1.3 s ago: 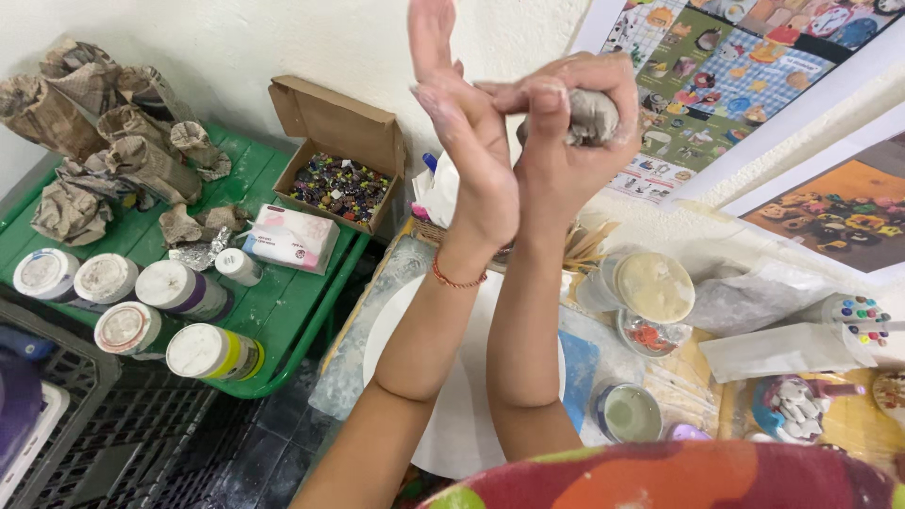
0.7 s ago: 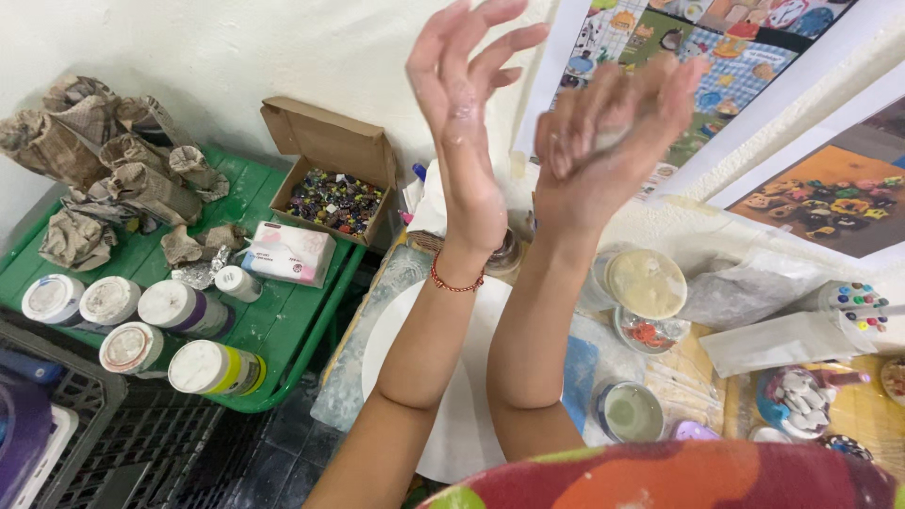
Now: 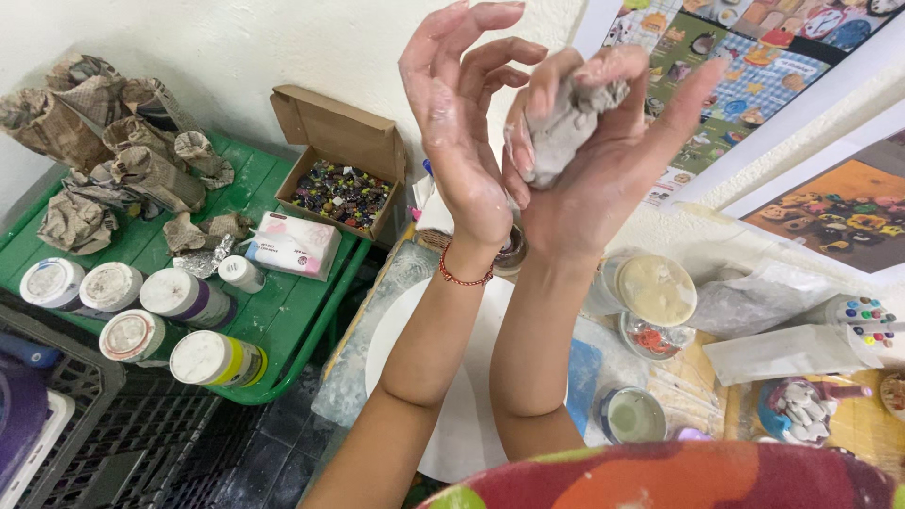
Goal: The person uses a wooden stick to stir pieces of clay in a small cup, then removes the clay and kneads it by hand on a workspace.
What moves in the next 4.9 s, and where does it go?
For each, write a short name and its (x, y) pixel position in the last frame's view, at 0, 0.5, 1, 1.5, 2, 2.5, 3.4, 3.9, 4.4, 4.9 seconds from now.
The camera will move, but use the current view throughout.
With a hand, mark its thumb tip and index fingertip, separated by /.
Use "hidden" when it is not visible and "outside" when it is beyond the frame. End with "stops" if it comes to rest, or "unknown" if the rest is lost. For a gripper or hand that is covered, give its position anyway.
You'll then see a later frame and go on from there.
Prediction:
lump of gray clay: (568, 127) (570, 127) (576, 129) (581, 137) (577, 115) (536, 99) (557, 101) (543, 104) (556, 131) (616, 132)
left hand: (442, 95)/(469, 43) (426, 78)/(453, 45) (443, 83)/(483, 57) (443, 85)/(484, 57) (466, 103)/(510, 48) (430, 66)/(514, 23) (502, 93)/(449, 15) (580, 127)/(509, 8) (412, 171)/(393, 53) (432, 92)/(461, 20)
right hand: (684, 80)/(581, 57) (596, 93)/(644, 38) (620, 118)/(689, 29) (573, 147)/(689, 74) (661, 91)/outside (481, 141)/(588, 18) (511, 87)/(529, 99) (694, 108)/(622, 10) (598, 106)/(546, 109) (707, 72)/(623, 143)

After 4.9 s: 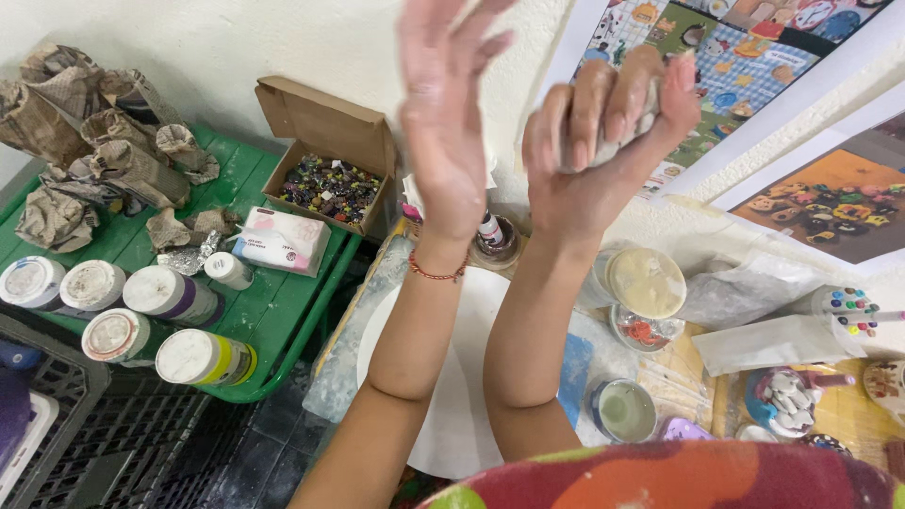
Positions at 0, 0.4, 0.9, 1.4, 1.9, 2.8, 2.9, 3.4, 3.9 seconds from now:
lump of gray clay: (608, 127) (533, 123) (467, 157) (581, 113) (587, 142) (476, 153) (480, 155) (610, 99) (577, 133)
left hand: (421, 88)/(450, 13) (485, 97)/(542, 76) (404, 62)/(430, 162) (412, 148)/(556, 69) (347, 88)/outside (448, 68)/(480, 167) (455, 78)/(474, 170) (389, 101)/(431, 22) (502, 115)/(455, 29)
right hand: (700, 65)/(615, 138) (670, 108)/(624, 38) (699, 118)/(648, 39) (569, 101)/(601, 31) (705, 93)/(620, 147) (708, 127)/(644, 73) (708, 117)/(654, 85) (686, 91)/(635, 52) (670, 90)/(563, 134)

